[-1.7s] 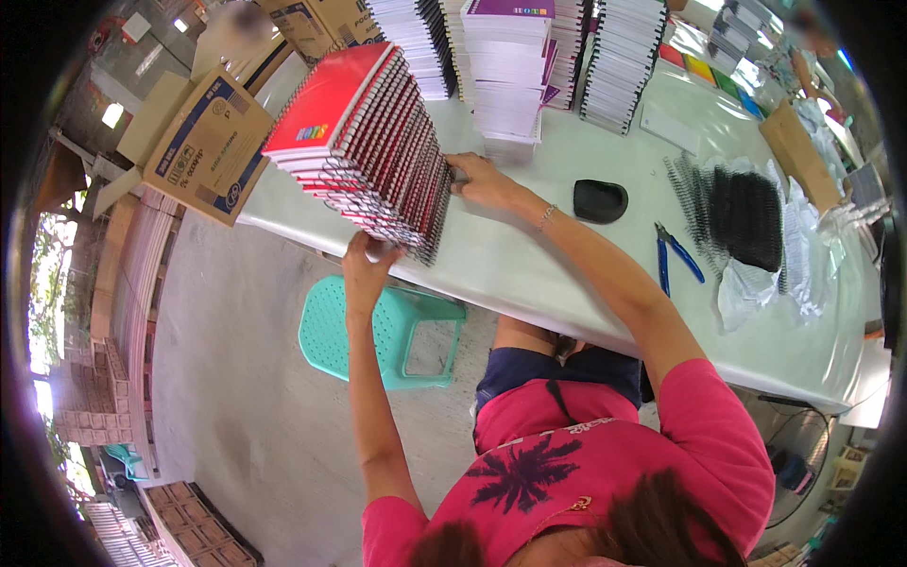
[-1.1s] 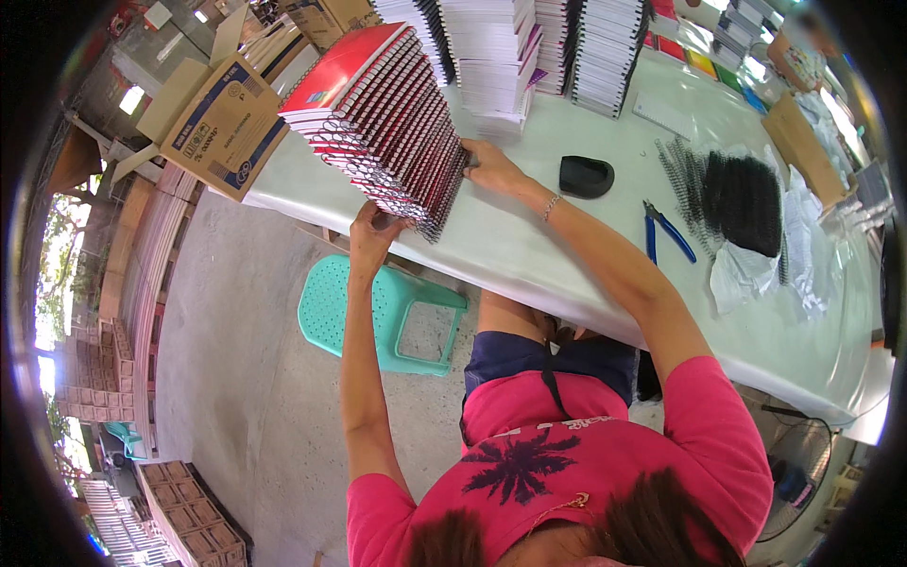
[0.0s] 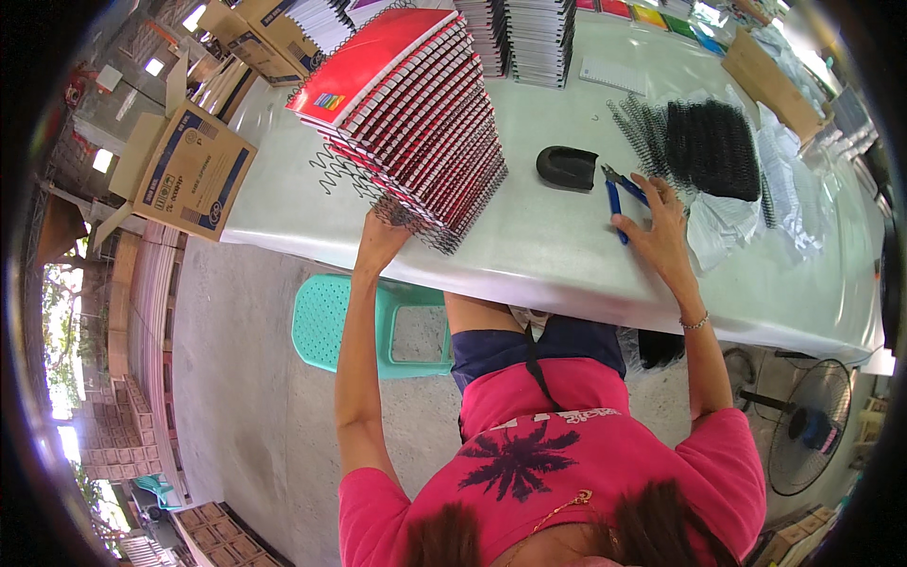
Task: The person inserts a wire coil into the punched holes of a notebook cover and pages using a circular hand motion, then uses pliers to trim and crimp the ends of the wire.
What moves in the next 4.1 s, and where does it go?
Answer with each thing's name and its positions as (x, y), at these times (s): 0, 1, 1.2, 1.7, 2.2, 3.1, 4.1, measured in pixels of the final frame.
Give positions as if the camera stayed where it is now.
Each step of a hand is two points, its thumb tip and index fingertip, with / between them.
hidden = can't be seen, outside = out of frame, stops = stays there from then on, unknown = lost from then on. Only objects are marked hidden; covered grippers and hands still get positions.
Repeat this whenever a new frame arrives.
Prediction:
stack of red spiral notebooks: (407, 125) (401, 140) (393, 159) (376, 167) (372, 161) (463, 104) (489, 88)
blue-handled cutting pliers: (622, 196) (621, 197) (621, 197) (621, 197) (621, 197) (612, 215) (620, 166)
small black plastic tray: (565, 167) (565, 167) (565, 167) (565, 167) (565, 167) (580, 171) (592, 157)
left hand: (426, 217)/(417, 195) (407, 236)/(402, 208) (402, 258)/(402, 239) (392, 261)/(417, 247) (406, 255)/(409, 237) (463, 205)/(456, 174) (486, 195)/(473, 157)
right hand: (624, 210)/(632, 179) (503, 206)/(497, 160) (502, 207)/(494, 164) (499, 215)/(469, 152) (494, 207)/(466, 154) (578, 193)/(598, 138) (615, 180)/(616, 139)

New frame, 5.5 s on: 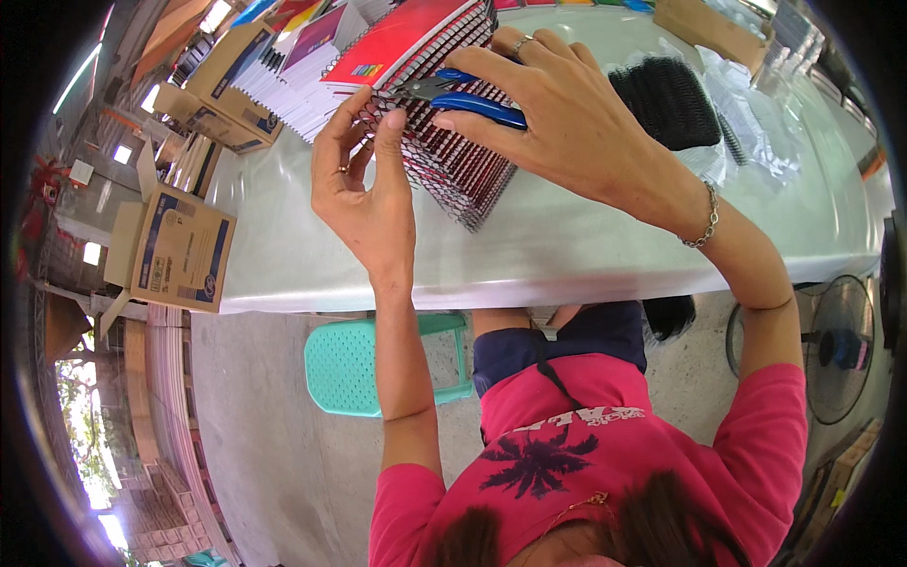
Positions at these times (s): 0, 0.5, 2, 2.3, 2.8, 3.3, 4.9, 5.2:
blue-handled cutting pliers: (461, 96) (445, 94) (454, 107) (475, 100) (462, 111) (479, 116) (491, 129) (480, 135)
bunch of black wire coil offcuts: hidden hidden hidden (357, 137) (380, 143) (362, 148) (379, 161) (403, 166)
left hand: (387, 113)/(364, 94) (384, 110)/(370, 94) (392, 117)/(376, 111) (368, 122)/(355, 111) (400, 121)/(380, 115) (365, 135)/(371, 121) (382, 146)/(383, 129) (416, 146)/(398, 133)
right hand: (455, 126)/(459, 62) (447, 120)/(467, 85) (448, 131)/(468, 93) (463, 124)/(479, 85) (457, 134)/(472, 90) (472, 138)/(479, 83) (487, 152)/(486, 102) (473, 158)/(475, 107)

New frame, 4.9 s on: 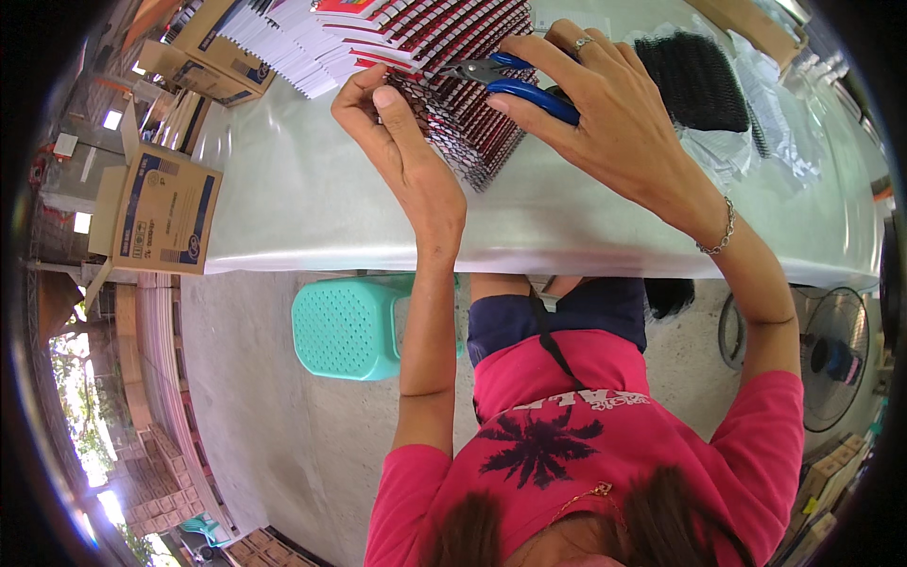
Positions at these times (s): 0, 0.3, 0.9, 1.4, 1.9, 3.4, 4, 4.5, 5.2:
blue-handled cutting pliers: (510, 79) (496, 85) (509, 93) (498, 95) (510, 104) (506, 108) (514, 114) (524, 116) (523, 121)
bunch of black wire coil offcuts: (376, 108) (405, 114) (387, 123) (407, 125) (396, 130) (420, 135) (426, 137) (415, 141) (417, 147)
left hand: (381, 89)/(382, 71) (422, 91)/(401, 76) (396, 100)/(380, 85) (431, 99)/(413, 88) (405, 106)/(397, 93) (444, 114)/(425, 98) (446, 118)/(424, 104) (427, 120)/(420, 110) (432, 126)/(424, 118)
right hand: (506, 104)/(510, 47) (490, 109)/(496, 52) (502, 118)/(509, 62) (491, 121)/(506, 81) (501, 128)/(511, 75) (499, 132)/(511, 92) (506, 139)/(512, 90) (514, 141)/(523, 95) (513, 147)/(524, 106)

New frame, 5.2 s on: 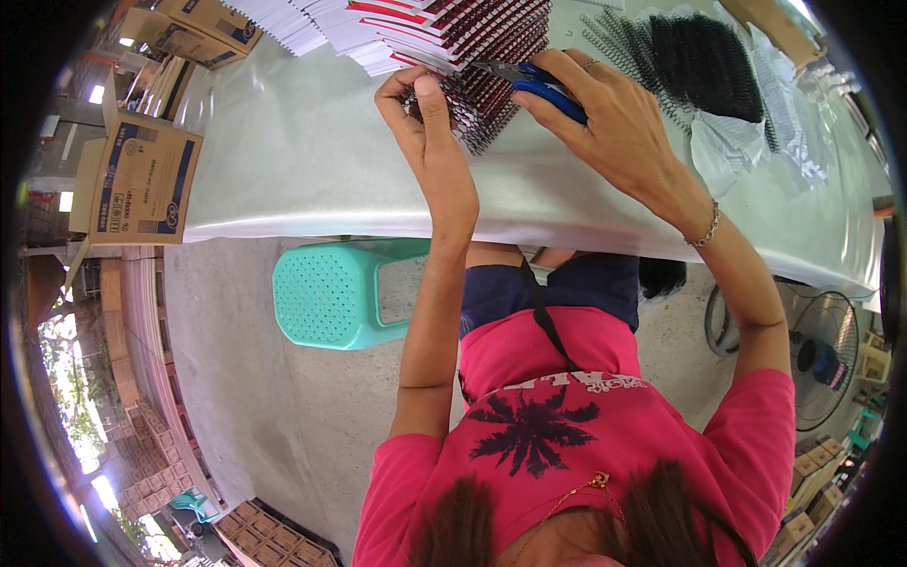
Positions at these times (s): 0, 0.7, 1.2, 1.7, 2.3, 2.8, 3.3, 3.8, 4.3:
blue-handled cutting pliers: (533, 81) (521, 90) (522, 95) (526, 95) (532, 100) (525, 104) (538, 107) (525, 107) (518, 110)
bunch of black wire coil offcuts: (411, 102) (436, 107) (443, 108) (441, 111) (421, 117) (441, 116) (426, 125) (447, 125) (446, 126)
left hand: (429, 79)/(421, 71) (457, 87)/(440, 76) (465, 95)/(437, 76) (466, 97)/(441, 81) (431, 98)/(431, 89) (465, 101)/(441, 85) (442, 101)/(431, 89) (475, 108)/(448, 95) (470, 109)/(452, 99)
right hand: (520, 108)/(534, 65) (510, 114)/(527, 79) (515, 119)/(525, 68) (517, 118)/(528, 72) (523, 122)/(535, 81) (516, 125)/(527, 85) (532, 134)/(534, 84) (520, 131)/(527, 83) (509, 128)/(521, 98)

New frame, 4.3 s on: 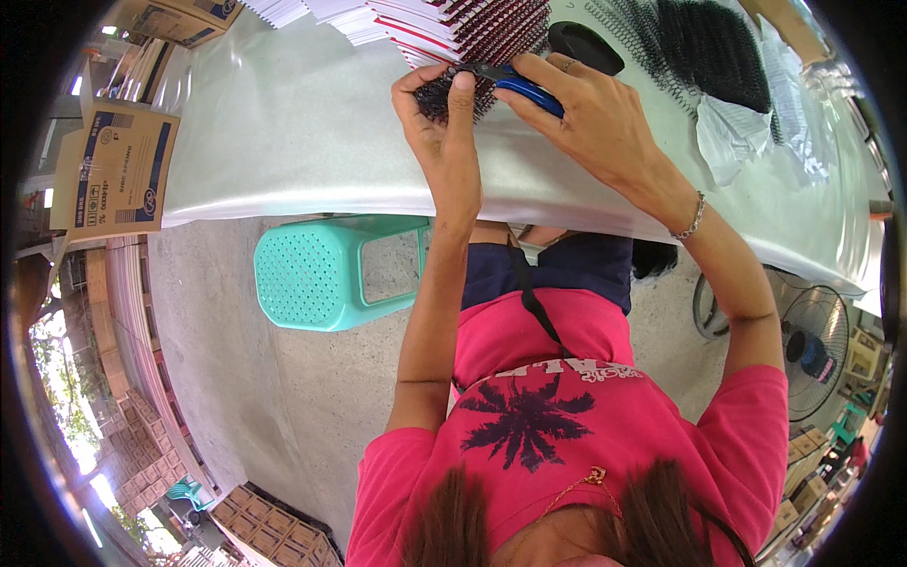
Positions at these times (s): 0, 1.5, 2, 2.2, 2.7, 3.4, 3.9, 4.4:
blue-handled cutting pliers: (514, 82) (537, 91) (518, 91) (520, 94) (529, 98) (528, 102) (528, 105) (522, 108)
left hand: (461, 79)/(441, 68) (441, 89)/(420, 74) (475, 94)/(448, 80) (467, 91)/(447, 81) (480, 96)/(430, 76) (472, 95)/(446, 84) (470, 97)/(437, 81) (474, 100)/(447, 83)
right hand: (504, 101)/(518, 69) (527, 112)/(538, 69) (510, 113)/(519, 68) (510, 112)/(522, 84) (522, 119)/(534, 75) (512, 114)/(529, 89) (516, 126)/(528, 83) (510, 122)/(524, 94)

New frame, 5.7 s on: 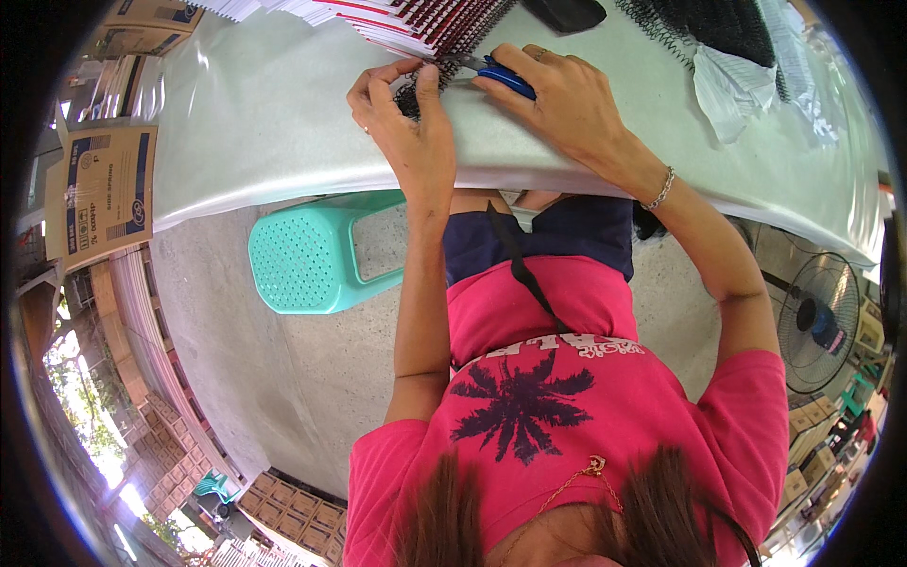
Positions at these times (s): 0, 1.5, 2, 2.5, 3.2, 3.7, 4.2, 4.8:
bunch of black wire coil offcuts: (408, 98) (421, 85) (418, 87) (410, 91) (426, 86) stops
left hand: (431, 71)/(410, 65) (449, 80)/(415, 64) (446, 79)/(420, 71) (432, 82)/(410, 71) (454, 81)/(421, 69) (444, 84)/(421, 75) stops

